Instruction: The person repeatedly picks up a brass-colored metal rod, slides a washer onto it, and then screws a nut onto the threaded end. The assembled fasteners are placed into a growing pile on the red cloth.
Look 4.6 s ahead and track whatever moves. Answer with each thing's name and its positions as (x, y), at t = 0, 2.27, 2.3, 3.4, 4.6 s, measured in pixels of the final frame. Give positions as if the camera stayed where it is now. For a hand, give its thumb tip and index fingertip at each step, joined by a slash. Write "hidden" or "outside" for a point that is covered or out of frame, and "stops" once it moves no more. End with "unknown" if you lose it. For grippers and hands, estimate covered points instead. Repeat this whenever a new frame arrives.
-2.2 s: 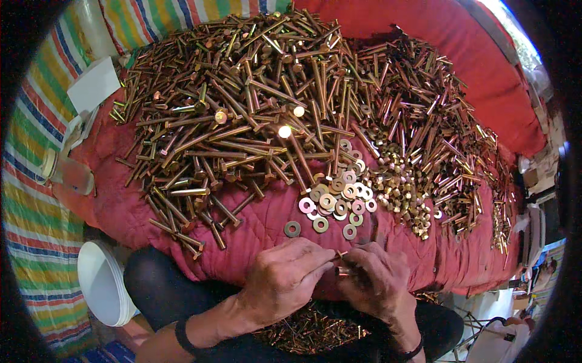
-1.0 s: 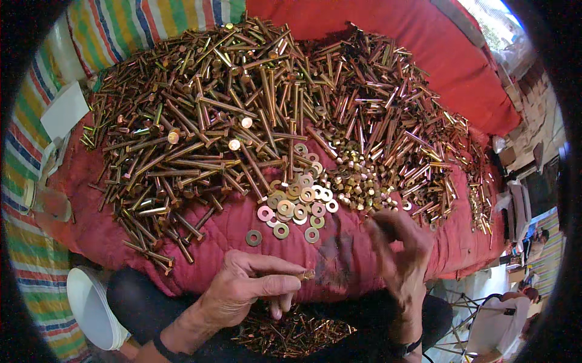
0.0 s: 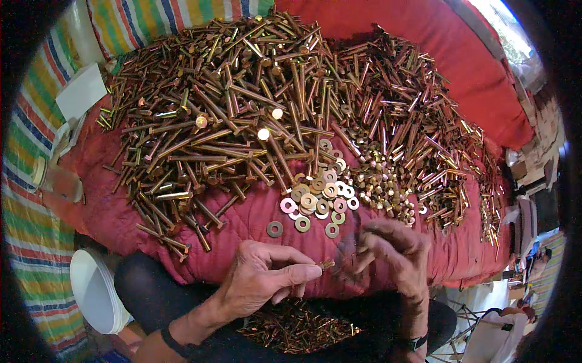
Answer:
long brass hex bolt: (316, 267) (324, 280) (325, 279) hidden hidden
left hand: (313, 270)/(314, 273) (316, 283)/(318, 285) (316, 281)/(319, 284) (217, 180)/(220, 160) (265, 239)/(263, 223)
right hand: (372, 239)/(365, 231) (329, 282)/(341, 273) (329, 281)/(340, 273) (427, 162)/(424, 153) (339, 234)/(345, 229)

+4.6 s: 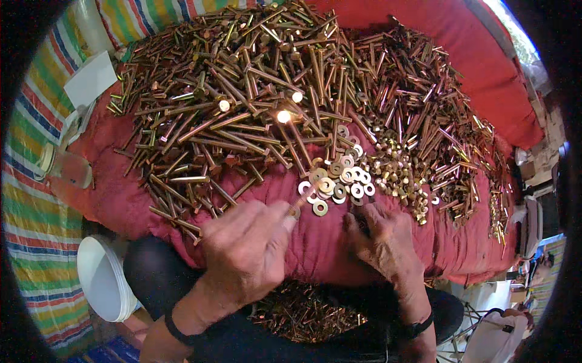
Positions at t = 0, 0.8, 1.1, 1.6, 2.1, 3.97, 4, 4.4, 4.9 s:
long brass hex bolt: (298, 204) (331, 243) (327, 248) (335, 248) (326, 254) (327, 245) (330, 246) (330, 258) (329, 254)
flat brass washer: hidden (336, 240) (338, 245) (335, 248) (331, 253) hidden hidden hidden hidden
brass sleeve tube: hidden hidden hidden (415, 217) (416, 224) (331, 244) (333, 245) (332, 258) (335, 253)
small brass nut: hidden hidden hidden hidden hidden (365, 227) (362, 231) (348, 255) (350, 248)
left hand: (283, 222)/(281, 205) (315, 254)/(325, 240) (327, 255)/(327, 245) (325, 257)/(329, 252) (323, 262)/(326, 255) (321, 248)/(319, 254) (321, 249)/(319, 255) (324, 255)/(321, 268) (327, 258)/(323, 258)
right hand: (354, 220)/(360, 215) (339, 257)/(349, 246) (438, 196)/(421, 210) (425, 195)/(413, 199) (425, 201)/(410, 202) (367, 232)/(361, 217) (364, 238)/(358, 223) (350, 263)/(349, 247) (354, 258)/(360, 239)

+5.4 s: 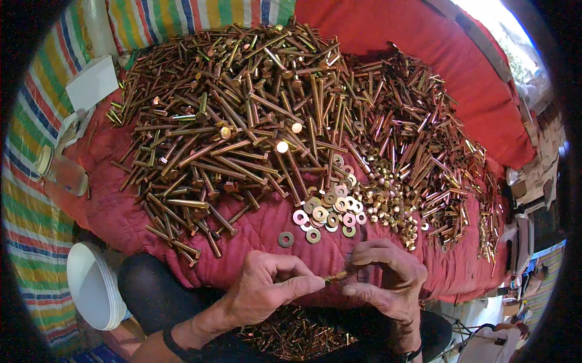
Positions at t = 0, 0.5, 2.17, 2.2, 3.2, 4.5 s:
long brass hex bolt: hidden hidden (255, 225) (255, 243) (305, 264) (309, 272)
flat brass washer: hidden hidden hidden hidden (349, 220) (316, 272)
left hand: (319, 284)/(316, 287) (320, 284)/(318, 288) (265, 205)/(266, 188) (271, 210)/(274, 196) (306, 261)/(314, 259) (311, 277)/(307, 267)
right hand: (343, 282)/(354, 263) (338, 288)/(341, 265) (386, 219)/(380, 215) (370, 225)/(370, 220) (354, 225)/(358, 222) (344, 279)/(337, 256)

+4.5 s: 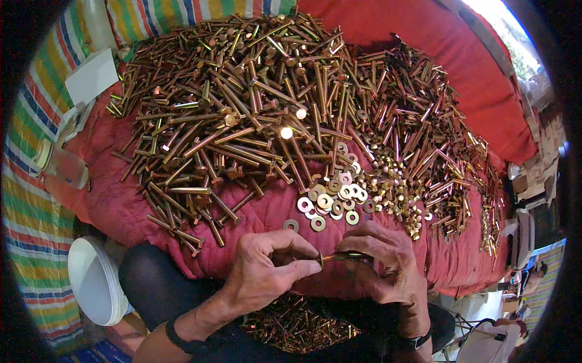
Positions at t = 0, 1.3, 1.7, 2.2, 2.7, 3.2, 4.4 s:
long brass hex bolt: (314, 260) (298, 254) (309, 234) (316, 255) (318, 268) (317, 268) (308, 259)
brass sleeve tube: (351, 256) (301, 253) (313, 232) (320, 253) (321, 268) (321, 268) (320, 257)
small brass nut: hidden hidden hidden (352, 244) (338, 265) (340, 264) (338, 253)
left hand: (316, 266)/(312, 256) (304, 259)/(304, 242) (311, 251)/(311, 232) (310, 257)/(313, 260) (311, 266)/(310, 276) (312, 265)/(312, 277) (313, 266)/(311, 258)
right hand: (350, 268)/(343, 245) (389, 212)/(390, 202) (375, 213)/(376, 198) (351, 252)/(351, 236) (336, 281)/(339, 262) (336, 276)/(339, 257) (337, 268)/(346, 242)

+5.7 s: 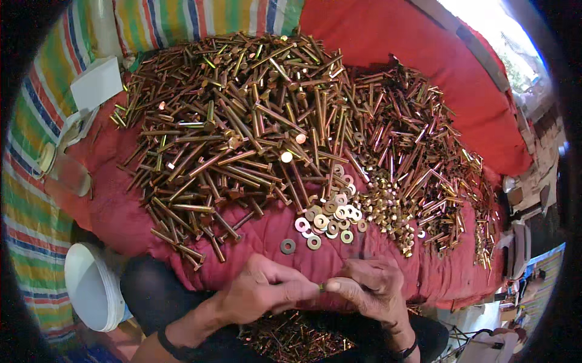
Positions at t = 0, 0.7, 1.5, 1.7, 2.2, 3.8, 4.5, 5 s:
long brass hex bolt: hidden hidden (249, 199) (248, 214) (304, 253) (318, 268) (311, 264) (292, 252)
flat brass washer: hidden hidden hidden hidden (330, 238) (321, 268) hidden hidden
brass sleeve tube: hidden hidden hidden hidden hidden hidden (315, 260) (292, 251)
left hand: (309, 298)/(311, 297) (229, 201)/(231, 185) (252, 227)/(248, 218) (249, 232)/(244, 216) (281, 271)/(289, 254) (296, 278)/(304, 269) (307, 270)/(315, 260) (304, 261)/(292, 250)
right hand: (326, 286)/(331, 268) (401, 179)/(401, 169) (317, 243)/(324, 237) (332, 246)/(334, 238) (332, 244)/(336, 242) (407, 212)/(395, 227) (354, 225)/(338, 219) (385, 234)/(390, 229)

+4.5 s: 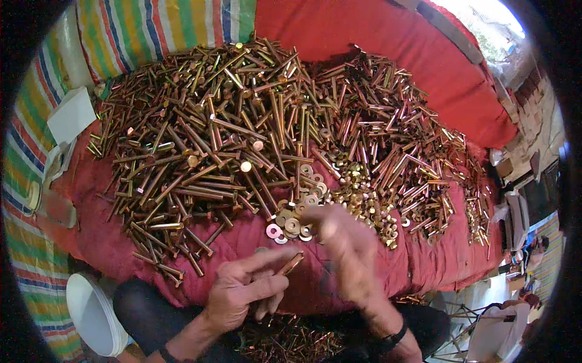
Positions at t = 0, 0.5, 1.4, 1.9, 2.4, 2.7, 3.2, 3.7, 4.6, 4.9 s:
long brass hex bolt: (286, 270) (268, 259) (295, 284) (291, 266) (297, 289) (300, 296) (296, 293) (301, 294) (300, 285) (298, 335)
brass sleeve tube: (290, 265) (268, 258) (297, 284) (297, 263) (304, 287) (306, 294) (309, 291) (313, 292) (305, 283) (305, 339)
small brass nut: hidden hidden hidden hidden hidden (326, 291) (329, 287) (331, 288) (319, 280) (320, 346)
left hand: (281, 277)/(291, 266) (281, 267)/(267, 258) (300, 287)/(300, 272) (293, 281)/(295, 259) (291, 289)/(292, 299) (292, 293)/(293, 307) (302, 300)/(299, 291) (298, 300)/(298, 296) (292, 285)/(294, 298) (302, 313)/(301, 306)
right hand: (320, 227)/(306, 221) (365, 228)/(370, 222) (361, 226)/(362, 217) (360, 227)/(365, 218) (333, 291)/(334, 272) (326, 300)/(324, 284) (335, 282)/(336, 280) (328, 301)/(332, 283) (317, 292)/(321, 274) (392, 224)/(392, 220)

